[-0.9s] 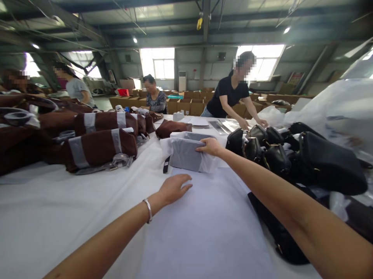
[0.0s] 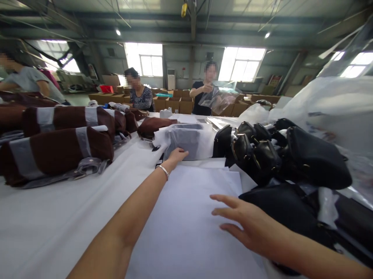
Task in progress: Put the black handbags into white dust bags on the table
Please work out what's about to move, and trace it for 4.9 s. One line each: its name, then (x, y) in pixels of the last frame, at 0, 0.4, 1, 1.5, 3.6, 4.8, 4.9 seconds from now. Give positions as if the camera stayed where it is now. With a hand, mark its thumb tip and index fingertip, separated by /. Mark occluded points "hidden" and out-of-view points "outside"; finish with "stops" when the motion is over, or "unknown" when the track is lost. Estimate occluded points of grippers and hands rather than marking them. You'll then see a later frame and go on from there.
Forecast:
stack of white dust bags: (189, 225) (189, 225) outside hidden outside outside outside
left hand: (188, 151)/(184, 151) (188, 165)/(186, 158) unknown
right hand: (223, 225)/(211, 217) outside unknown

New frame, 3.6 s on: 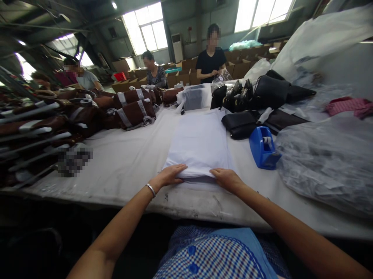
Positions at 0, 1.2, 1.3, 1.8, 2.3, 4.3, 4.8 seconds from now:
black handbag with tag: (240, 124) (240, 124) (240, 124) (240, 124) (240, 124) (238, 115) (203, 141)
stack of white dust bags: (198, 147) (199, 147) (199, 149) (198, 155) (201, 159) (205, 198) (205, 198)
left hand: (182, 180)/(188, 167) (181, 175)/(189, 172) (182, 177)/(189, 174) (188, 194)/(192, 181) (185, 193)/(196, 188) unknown
right hand: (217, 176)/(211, 173) (215, 182)/(206, 173) (212, 191)/(207, 175) (220, 192)/(209, 181) (224, 191)/(214, 187) (242, 113)/(242, 116) (224, 149)/(219, 142)

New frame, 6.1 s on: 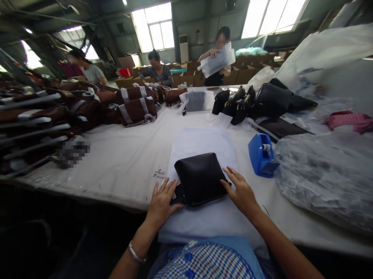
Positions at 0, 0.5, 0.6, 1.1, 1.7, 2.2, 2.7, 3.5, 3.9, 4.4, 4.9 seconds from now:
black handbag with tag: (200, 179) (202, 171) (202, 168) (201, 171) (201, 171) (201, 172) (204, 171) (203, 170) stops
left hand: (175, 199)/(176, 182) (166, 182)/(181, 168) (166, 179)/(182, 166) (145, 176)/(145, 174) (159, 185)/(164, 176) (157, 185)/(164, 172) (197, 179)/(198, 164) unknown
right hand: (223, 182)/(223, 169) (220, 173)/(229, 160) (220, 173)/(229, 160) (219, 176)/(223, 165) (219, 177)/(223, 166) (220, 177)/(223, 166) (244, 174)/(242, 167) (273, 155)/(273, 159) (239, 148)/(240, 139) (217, 135)/(219, 133) (218, 132)/(220, 131)

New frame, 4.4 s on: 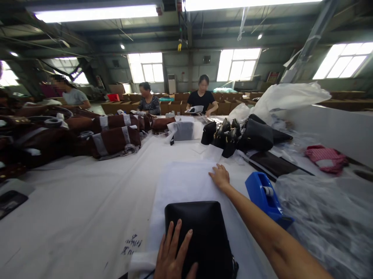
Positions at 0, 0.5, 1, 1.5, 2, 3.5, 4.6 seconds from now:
black handbag with tag: (198, 239) (197, 237) (198, 239) (199, 238) (198, 242) (199, 252) (199, 248)
white dust bag sheet: (189, 190) (189, 188) (190, 188) (191, 184) (205, 188) (201, 242) (203, 252)
left hand: (186, 256)/(190, 231) (186, 255)/(190, 231) (186, 256)/(190, 231) (178, 231)/(179, 209) (178, 183)/(181, 184) (172, 271)/(185, 256) outside/(206, 256)
right hand: (211, 172)/(212, 169) (212, 169)/(213, 168) (212, 166)/(213, 164) (217, 172)/(216, 170) (240, 190)/(237, 186) (217, 261)/(202, 252) outside

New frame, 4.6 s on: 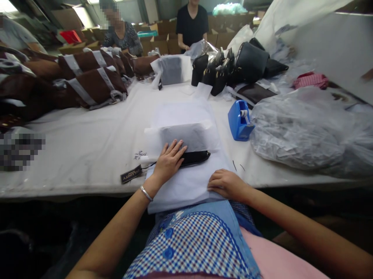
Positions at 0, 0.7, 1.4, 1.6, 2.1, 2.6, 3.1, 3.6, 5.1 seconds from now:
left hand: (182, 158)/(187, 147) (182, 158)/(183, 151) (170, 150)/(175, 149) (170, 147)/(175, 145) (172, 140)/(175, 136) (172, 132)/(174, 126) (180, 149)/(185, 140) (179, 150)/(184, 137) (179, 149)/(183, 137)
right hand: (209, 189)/(208, 190) (206, 145)/(207, 150) (205, 144)/(197, 143) (204, 142)/(196, 140) (201, 139)/(198, 138) (197, 136)/(197, 138) (202, 126)/(202, 125) (209, 132)/(207, 124) (248, 134)/(248, 136)

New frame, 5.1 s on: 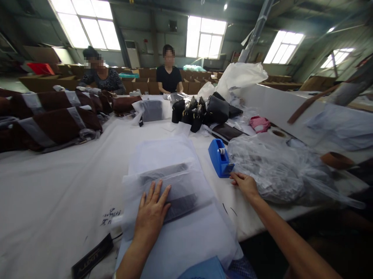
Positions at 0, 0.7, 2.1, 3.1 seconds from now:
piece of clear tape: (231, 175) (191, 182) (181, 180) (181, 180)
right hand: (231, 174)/(231, 175) (195, 187)/(196, 187) (225, 158)/(227, 161) (236, 174)/(235, 176)

